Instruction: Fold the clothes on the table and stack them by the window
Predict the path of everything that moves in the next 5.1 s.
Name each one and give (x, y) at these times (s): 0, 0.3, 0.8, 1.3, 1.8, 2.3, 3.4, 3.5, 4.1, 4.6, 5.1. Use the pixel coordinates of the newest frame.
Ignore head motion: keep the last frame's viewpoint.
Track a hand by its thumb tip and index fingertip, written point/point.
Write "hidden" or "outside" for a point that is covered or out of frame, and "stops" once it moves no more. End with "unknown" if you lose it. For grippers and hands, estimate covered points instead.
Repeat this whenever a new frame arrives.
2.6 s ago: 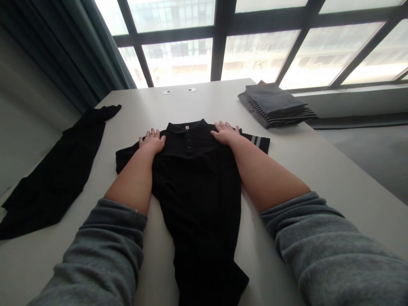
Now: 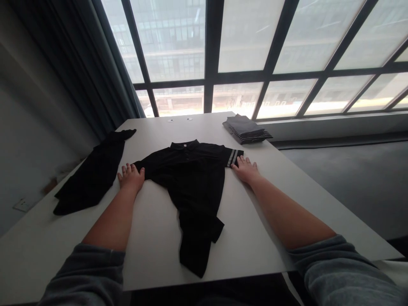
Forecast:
black polo shirt with striped sleeve: (194, 189) (196, 189) (190, 189) (192, 199) (194, 203) (195, 202) (191, 201) (191, 202) (192, 195) stops
left hand: (143, 168)/(135, 163) (182, 194)/(185, 181) (178, 226)/(185, 219) (141, 264)/(142, 268) (122, 283)/(134, 284) (145, 258)/(140, 242) (165, 167)/(161, 162) (167, 163)/(163, 159) (169, 153)/(163, 150) (170, 151)/(163, 147) (142, 159)/(136, 157)
right hand: (232, 164)/(237, 157) (224, 180)/(223, 169) (213, 209)/(204, 199) (248, 215)/(231, 211) (256, 226)/(240, 219) (239, 248)/(227, 227) (213, 161)/(211, 157) (213, 156)/(212, 151) (214, 148)/(217, 144) (219, 143)/(226, 140) (230, 148)/(235, 145)

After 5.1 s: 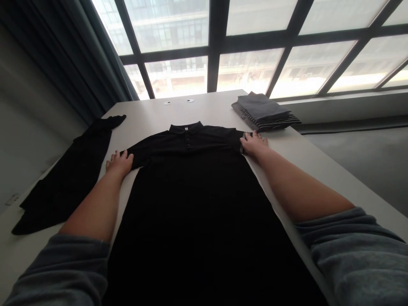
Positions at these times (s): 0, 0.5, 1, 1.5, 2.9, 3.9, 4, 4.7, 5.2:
left hand: (131, 154)/(126, 150) (131, 154)/(125, 150) (156, 178)/(157, 166) (168, 233)/(173, 207) (240, 159)/(233, 151) (245, 164)/(242, 156) (245, 164)/(242, 156) (253, 178)/(253, 165) (258, 177)/(263, 169)
right hand: (241, 138)/(246, 134) (240, 138)/(249, 133) (227, 164)/(225, 150) (222, 227)/(212, 201) (248, 141)/(250, 141) (248, 143)/(249, 141) (248, 138)/(248, 138) (227, 145)/(225, 143) (240, 139)/(235, 138)

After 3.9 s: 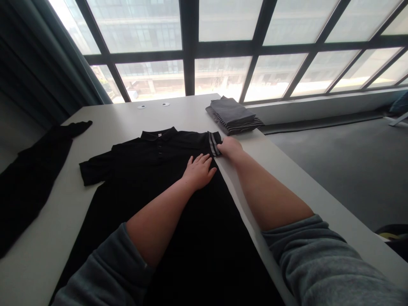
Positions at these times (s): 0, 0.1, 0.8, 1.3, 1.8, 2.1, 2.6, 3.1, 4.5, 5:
left hand: (216, 168)/(214, 159) (215, 168)/(214, 160) (223, 182)/(224, 168) (226, 181)/(231, 172) (202, 155)/(203, 162) (203, 162)/(197, 152) (210, 165)/(203, 154) (210, 166)/(203, 154) (210, 166)/(203, 154) (202, 161)/(193, 151)
right hand: (220, 146)/(222, 144) (219, 142)/(220, 141) (197, 150)/(196, 148) (211, 143)/(207, 143) (207, 155)/(207, 155) (205, 151)/(204, 151) (194, 145)/(192, 138) (188, 139)/(186, 132) (196, 127)/(196, 122) (205, 172)/(199, 156)

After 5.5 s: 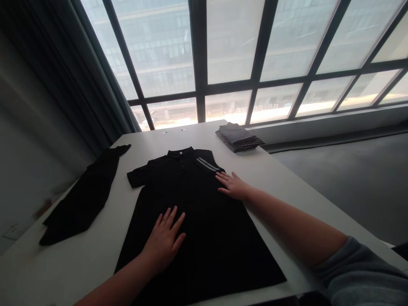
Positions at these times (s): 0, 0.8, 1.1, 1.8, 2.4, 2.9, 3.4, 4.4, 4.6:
left hand: (183, 234)/(185, 214) (140, 178)/(130, 179) (139, 181)/(134, 181) (137, 172)/(136, 173) (145, 172)/(145, 170) (158, 187)/(161, 179) (148, 188)/(149, 178) (143, 185)/(146, 182) (143, 185)/(147, 183)
right hand: (218, 189)/(214, 177) (161, 196)/(161, 184) (147, 191)/(152, 181) (140, 195)/(143, 187) (159, 174)/(159, 173) (166, 164)/(168, 161) (162, 178)/(163, 172) (159, 176)/(162, 171) (155, 169)/(154, 165)

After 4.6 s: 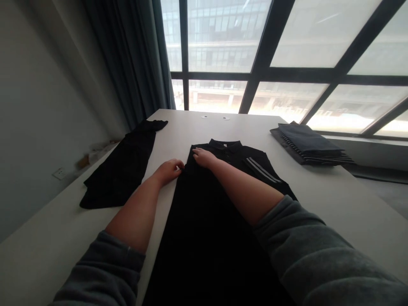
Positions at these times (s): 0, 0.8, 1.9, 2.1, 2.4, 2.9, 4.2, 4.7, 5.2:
left hand: (180, 171)/(184, 170) (193, 167)/(191, 158) (203, 218)/(204, 196) (216, 264)/(225, 232) (218, 266)/(229, 237) (214, 280)/(230, 253) (198, 214)/(199, 195) (191, 210)/(192, 192) (210, 216)/(205, 198)

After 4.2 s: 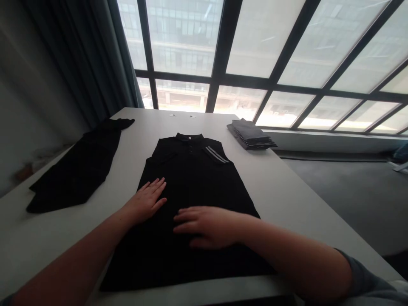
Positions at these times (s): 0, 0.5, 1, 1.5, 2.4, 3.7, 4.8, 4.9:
left hand: (166, 199)/(167, 184) (159, 197)/(160, 183) (175, 198)/(172, 185) (203, 168)/(195, 160) (198, 152)/(190, 145) (147, 244)/(147, 220) (118, 252)/(123, 239) (119, 252)/(122, 240)
right hand: (189, 248)/(173, 232) (229, 202)/(220, 187) (229, 211)/(218, 194) (229, 207)/(219, 193) (229, 209)/(219, 194) (228, 208)/(218, 192) (191, 188)/(185, 190) (179, 182)/(173, 185)

